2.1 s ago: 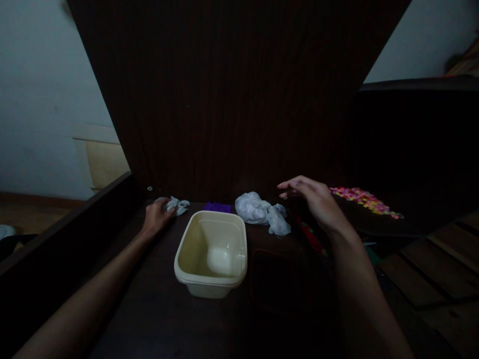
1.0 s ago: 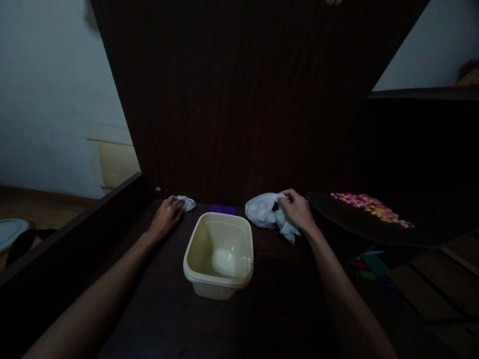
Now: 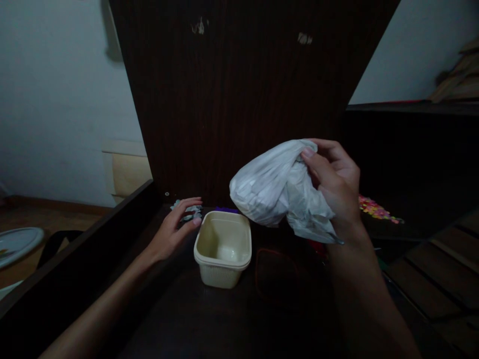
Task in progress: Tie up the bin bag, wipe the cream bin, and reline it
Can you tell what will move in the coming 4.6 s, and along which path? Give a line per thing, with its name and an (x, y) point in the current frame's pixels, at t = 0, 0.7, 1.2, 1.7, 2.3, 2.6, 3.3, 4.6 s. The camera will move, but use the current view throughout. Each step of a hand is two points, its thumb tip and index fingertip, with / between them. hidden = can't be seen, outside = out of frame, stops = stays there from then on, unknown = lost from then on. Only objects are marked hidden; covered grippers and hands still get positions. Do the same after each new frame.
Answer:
white plastic bin bag with paper scraps: (278, 189) (237, 235) (231, 237) (225, 234) stops
left hand: (199, 218)/(201, 204) (217, 249)/(210, 215) (233, 226)/(234, 210) (229, 210)/(229, 207) (228, 208)/(225, 200) (226, 211)/(224, 201) (224, 207)/(219, 197) (228, 200)/(219, 196)
right hand: (302, 149)/(305, 144) (244, 210)/(240, 204) (242, 212)/(231, 203) (237, 207)/(232, 205) (234, 213)/(232, 209) (237, 219)/(236, 214) (231, 213)/(230, 211) (232, 209)/(231, 209)

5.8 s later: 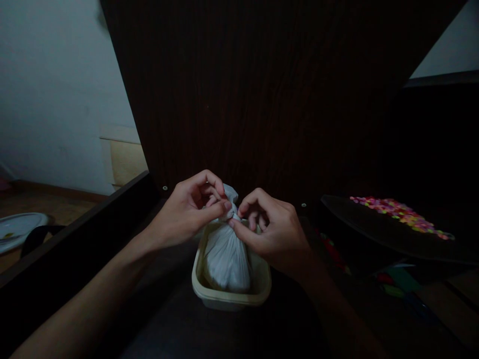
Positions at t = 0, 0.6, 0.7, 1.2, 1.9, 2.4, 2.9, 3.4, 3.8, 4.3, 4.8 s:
left hand: (238, 206)/(223, 198) (228, 205)/(230, 204) (229, 205)/(230, 202) (231, 216)/(233, 206) (227, 210)/(233, 218) (223, 201)/(222, 214) (228, 207)/(228, 216) (228, 202)/(224, 216) (231, 204)/(230, 214) (228, 203)/(226, 211) (228, 196)/(225, 203)
right hand: (234, 222)/(242, 220) (238, 229)/(250, 225) (240, 228)/(246, 221) (238, 222)/(238, 219) (232, 231)/(238, 227) (239, 229)/(240, 238) (243, 230)/(245, 228) (232, 229)/(238, 226) (235, 235)/(244, 228) (237, 232)/(248, 232) (229, 222)/(239, 219)

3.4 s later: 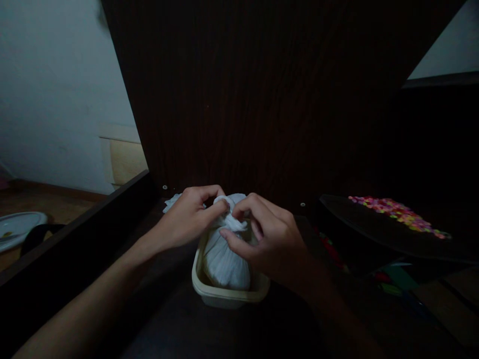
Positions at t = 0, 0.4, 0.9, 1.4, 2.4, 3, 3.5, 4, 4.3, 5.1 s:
white plastic bin bag with paper scraps: (228, 251) (229, 249) (231, 248) (230, 247) (230, 247) (224, 256) (245, 208) (239, 208) (230, 220) (237, 194)
left hand: (228, 201)/(224, 215) (231, 203)/(230, 213) (228, 202)/(226, 209) (228, 195)/(225, 202) (223, 191)/(216, 199) (223, 195)/(219, 198) (215, 215)/(229, 184) (242, 200)/(238, 171) (245, 191)/(230, 166) (239, 171)/(201, 84)
right hand: (232, 227)/(238, 224) (235, 233)/(244, 227) (237, 230)/(248, 230) (229, 221)/(239, 217) (227, 238)/(245, 226) (242, 259)/(252, 264) (326, 134)/(298, 150) unknown

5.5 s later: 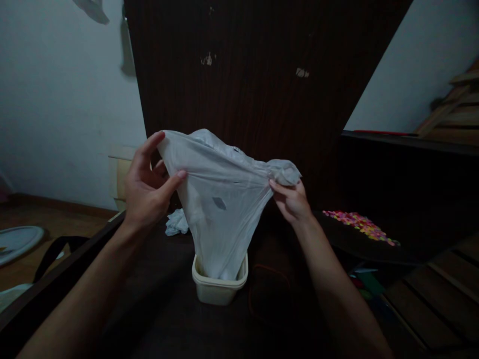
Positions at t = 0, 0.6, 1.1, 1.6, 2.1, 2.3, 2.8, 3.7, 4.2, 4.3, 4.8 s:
white plastic bin bag with paper scraps: (223, 199) (212, 259) (214, 259) (222, 253) (215, 247) (217, 243) (227, 269) (225, 274) (221, 271) (219, 273) (220, 269)
left hand: (192, 172)/(168, 134) (158, 297)/(173, 242) (185, 271)/(189, 273) unknown
right hand: (268, 181)/(278, 168) (280, 240)/(267, 222) (245, 234)/(246, 237) (242, 205)/(242, 204) (236, 263)/(232, 248) (238, 257)/(239, 261) (258, 340)/(259, 343) (247, 296)/(242, 305) (250, 319)/(249, 328) (249, 315)/(246, 323) (250, 254)/(253, 264)

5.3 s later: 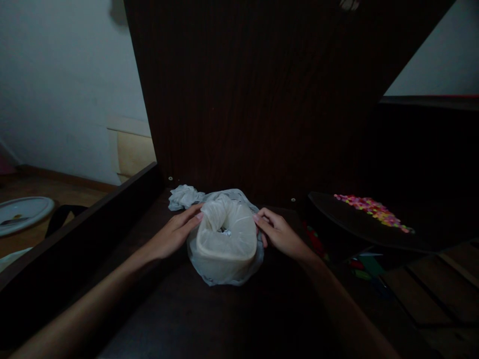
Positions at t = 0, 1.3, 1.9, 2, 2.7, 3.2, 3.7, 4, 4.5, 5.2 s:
white plastic bin bag with paper scraps: (226, 239) (225, 249) (224, 245) (224, 246) (225, 245) (223, 246) (226, 251) (225, 252) (225, 262) (228, 262)
left hand: (205, 215)/(211, 208) (206, 259)/(197, 256) (209, 290)/(203, 294) (199, 267)/(201, 265) (206, 256)/(198, 265) (217, 284)/(205, 296) (202, 245)/(201, 258) (197, 253)/(196, 265) (217, 235)/(219, 210) (220, 242)/(220, 216)
right hand: (251, 215)/(255, 227) (223, 199)/(220, 202) (226, 193)/(226, 199) (222, 191)/(219, 195) (212, 199)/(213, 205) (210, 194)/(214, 200) (223, 201)/(232, 209) (228, 196)/(235, 201) (230, 254)/(219, 247) (233, 249)/(228, 244)

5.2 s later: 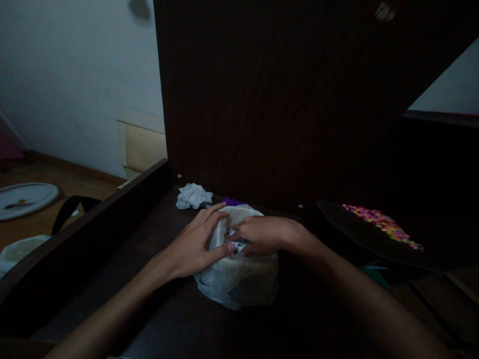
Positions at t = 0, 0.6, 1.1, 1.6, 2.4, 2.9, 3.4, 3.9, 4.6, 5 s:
brown bin rim ring: hidden hidden hidden hidden (285, 275) (327, 256) (275, 241) (255, 234) (247, 236) (248, 235)
left hand: (233, 247)/(232, 219) (237, 237)/(235, 217) (256, 253)/(251, 257) unknown
right hand: (243, 254)/(237, 248) (253, 229)/(240, 228) (284, 244)/(273, 237) (290, 259)/(280, 251) (299, 263)/(291, 262) (349, 243)/(341, 242) (291, 215)/(281, 214) (267, 210)/(258, 210) (259, 212)/(252, 208) (266, 267)/(255, 208)

